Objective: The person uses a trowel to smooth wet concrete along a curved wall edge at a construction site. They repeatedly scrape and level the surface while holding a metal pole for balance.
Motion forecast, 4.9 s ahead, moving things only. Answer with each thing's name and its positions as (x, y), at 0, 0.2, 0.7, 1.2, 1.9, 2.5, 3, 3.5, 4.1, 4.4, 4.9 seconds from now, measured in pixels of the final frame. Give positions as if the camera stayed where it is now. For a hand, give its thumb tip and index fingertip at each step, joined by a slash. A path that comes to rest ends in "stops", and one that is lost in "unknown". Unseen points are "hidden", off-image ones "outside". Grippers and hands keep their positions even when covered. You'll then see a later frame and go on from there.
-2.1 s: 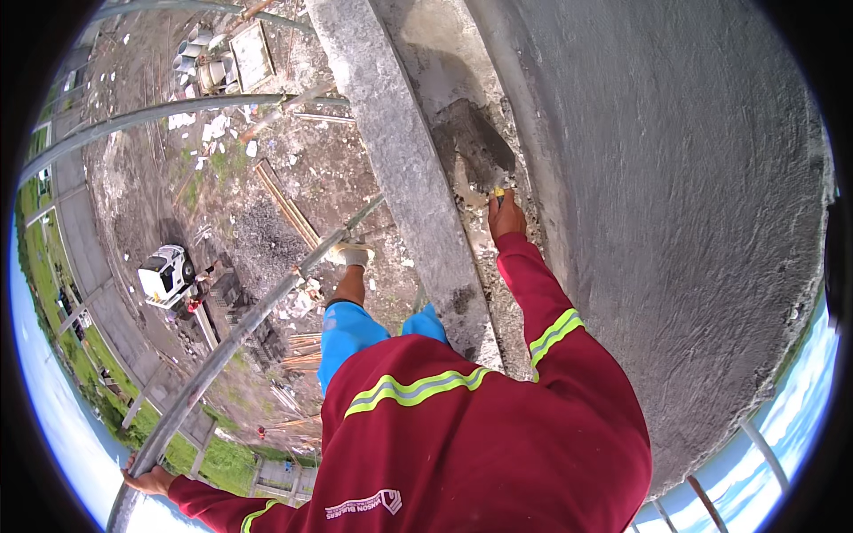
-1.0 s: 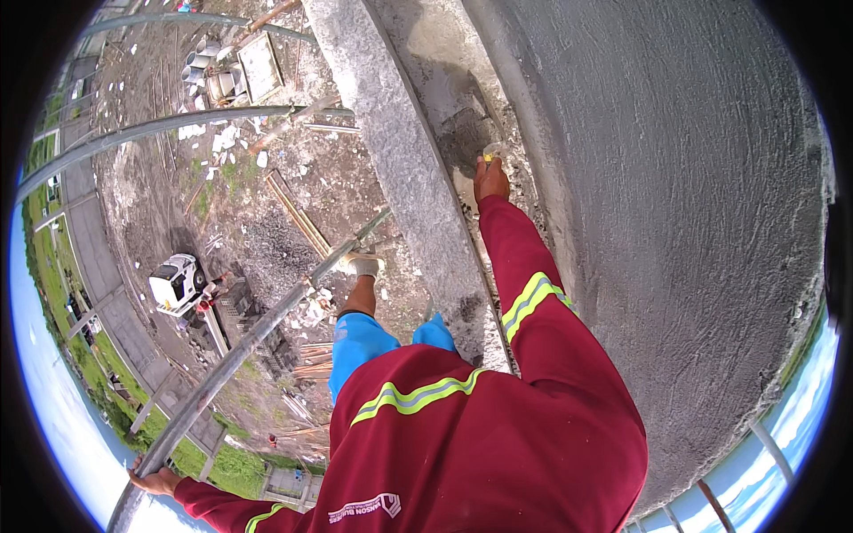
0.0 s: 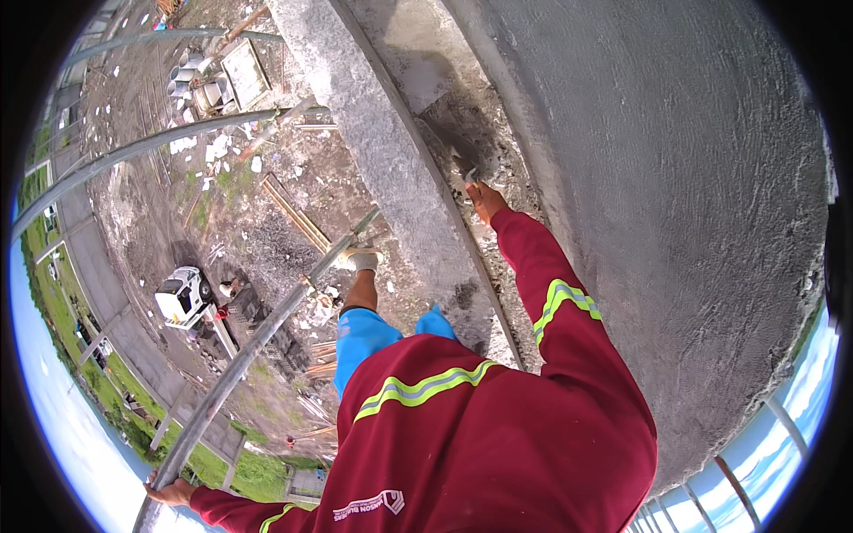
metal trowel with yellow and black handle: (467, 167) (489, 186) (494, 219) (512, 207) (484, 177) (469, 156) (456, 127) (310, 131) (474, 139) (479, 181) (502, 224)
right hand: (465, 187)/(472, 184) (490, 216)/(497, 211) (488, 245)/(496, 246) (513, 237)/(518, 240) (484, 201)/(484, 211) (478, 173)/(484, 192) (484, 164)/(478, 186) (347, 185)/(366, 168) (478, 166)/(491, 161) (486, 211)/(496, 204) (506, 255)/(508, 259)

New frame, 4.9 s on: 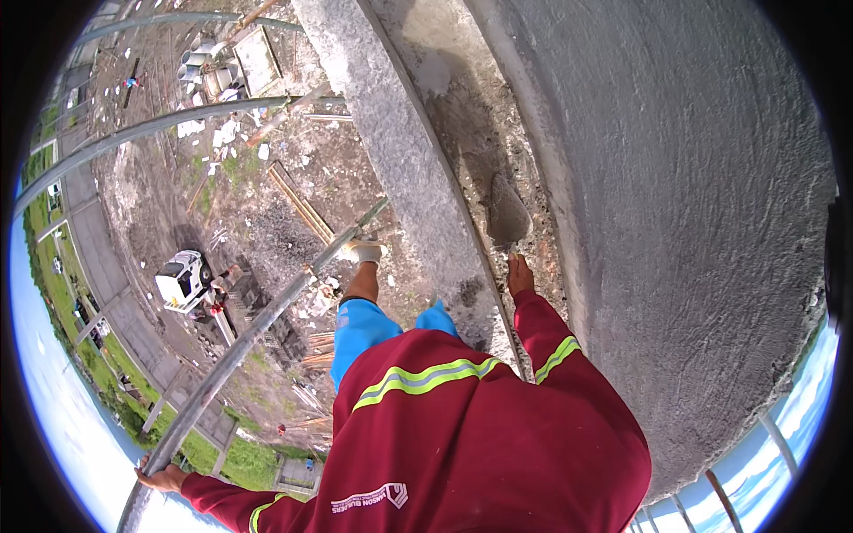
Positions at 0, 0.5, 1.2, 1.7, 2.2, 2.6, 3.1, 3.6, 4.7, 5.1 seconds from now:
metal trowel with yellow and black handle: (509, 224) (520, 205) (485, 184) (459, 121) (454, 92) (534, 181) (501, 225) (493, 202) (498, 157) (496, 158)
right hand: (511, 255)/(513, 259) (518, 231)/(525, 236) (498, 206)/(495, 222) (488, 174)/(483, 194) (462, 159)/(474, 144) (523, 216)/(538, 212) (502, 255)/(508, 258) (512, 221)/(512, 239) (500, 183)/(510, 184) (498, 186)/(504, 187)

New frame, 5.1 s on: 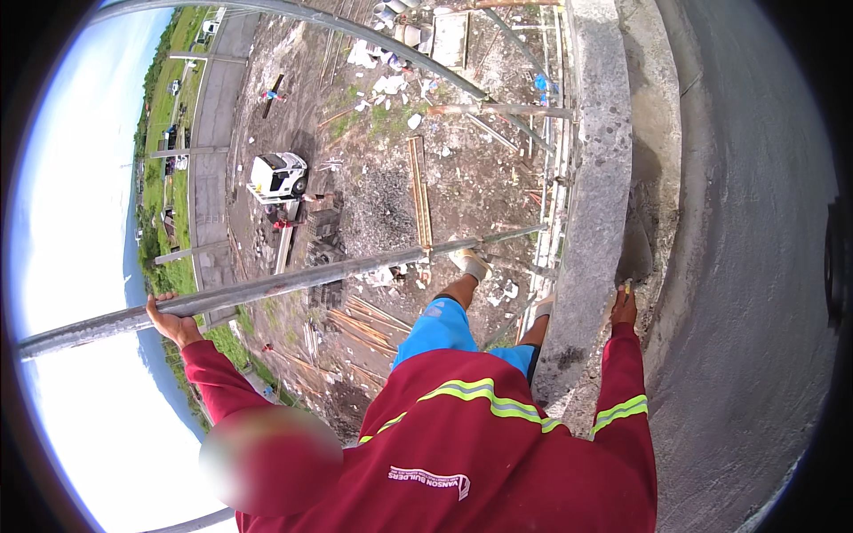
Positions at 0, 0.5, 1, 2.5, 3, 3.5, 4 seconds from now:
left hand: (149, 297)/(155, 297) (147, 294)/(154, 295) (146, 293)/(155, 293) (152, 294)/(159, 294) (157, 297)/(162, 294) (164, 298)/(166, 297) (164, 282)/(168, 284)
right hand: (622, 287)/(624, 290) (610, 285)/(604, 295) (621, 278)/(615, 291) (626, 252)/(629, 257) (572, 226)/(629, 198) (590, 222)/(632, 196) (600, 205)/(641, 183)

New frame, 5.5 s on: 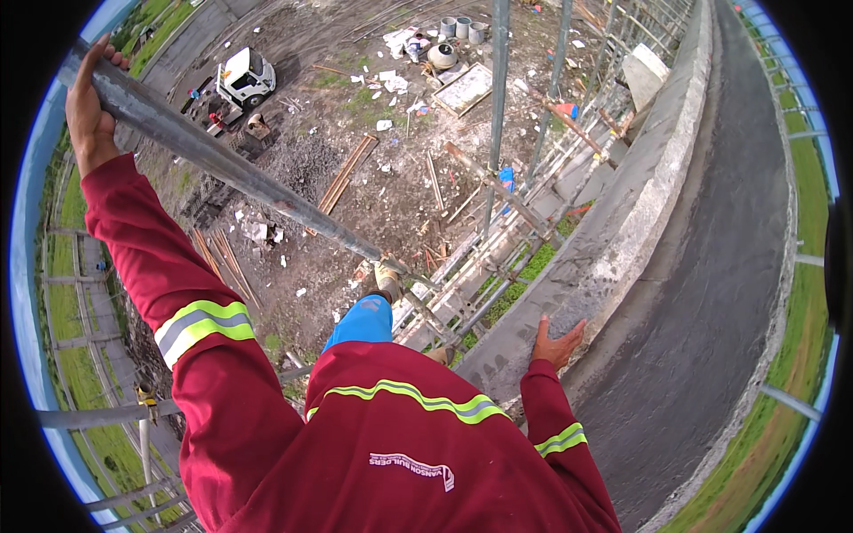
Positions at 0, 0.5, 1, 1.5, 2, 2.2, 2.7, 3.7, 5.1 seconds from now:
left hand: (99, 47)/(109, 39) (99, 46)/(110, 39) (99, 47)/(109, 39) (99, 49)/(109, 42) (95, 54)/(105, 48) (97, 53)/(108, 46) (100, 48)/(108, 42) (99, 47)/(109, 39) (113, 37)/(116, 38)

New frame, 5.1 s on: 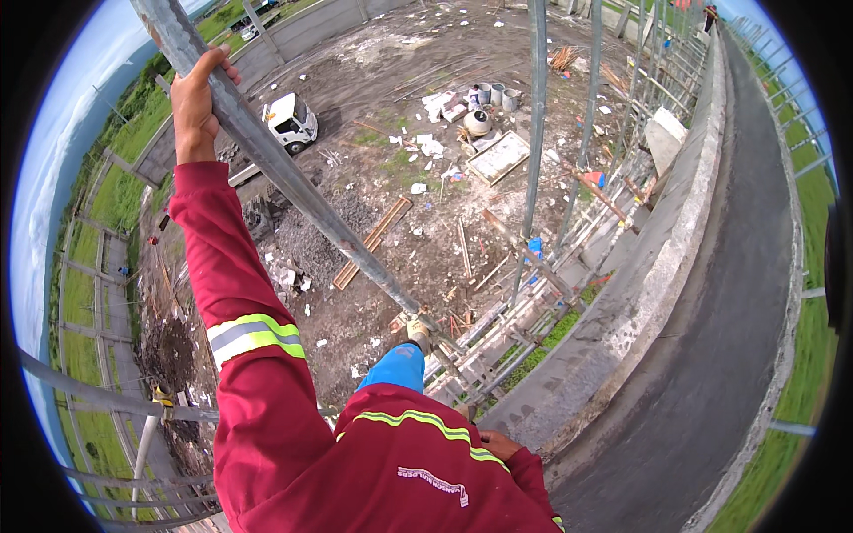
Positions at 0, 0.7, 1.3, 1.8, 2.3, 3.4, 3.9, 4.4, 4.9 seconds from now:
left hand: (222, 48)/(220, 51) (222, 49)/(220, 53) (221, 49)/(220, 51) (204, 48)/(207, 51) unknown
right hand: (468, 440)/(460, 439) (463, 436)/(458, 435) (466, 437)/(464, 435) (803, 213)/(801, 206) (587, 356)/(622, 367) (577, 367)/(615, 373) (582, 364)/(618, 369) (598, 345)/(632, 347) (597, 344)/(632, 347)

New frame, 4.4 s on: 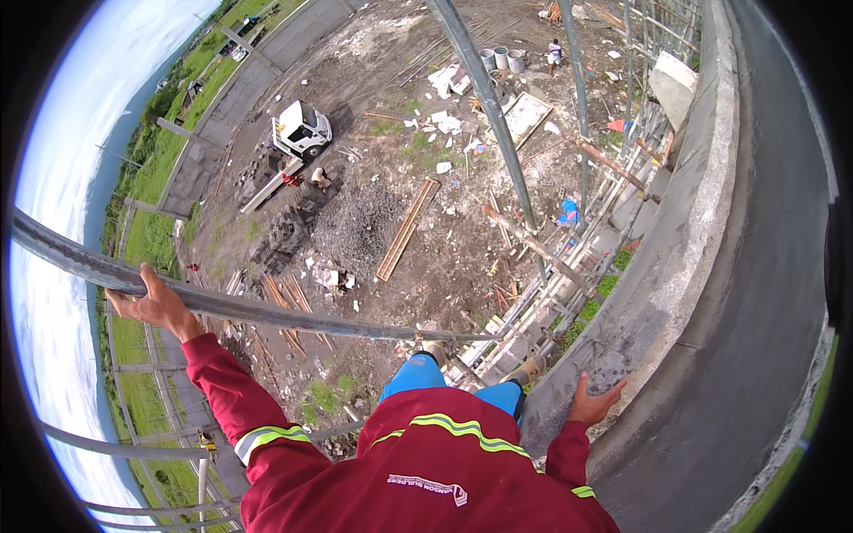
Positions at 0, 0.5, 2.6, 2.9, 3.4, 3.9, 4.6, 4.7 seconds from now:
metal trowel with yellow and black handle: hidden hidden hidden hidden (609, 388) (609, 388) (541, 419) (545, 417)
left hand: (144, 261)/(117, 276) outside unknown
right hand: (588, 377)/(628, 379) (585, 378)/(627, 380) (585, 379)/(628, 381) (583, 380)/(626, 382) (581, 380)/(624, 383) (580, 378)/(623, 382) (522, 428)/(524, 440) (526, 428)/(526, 437)

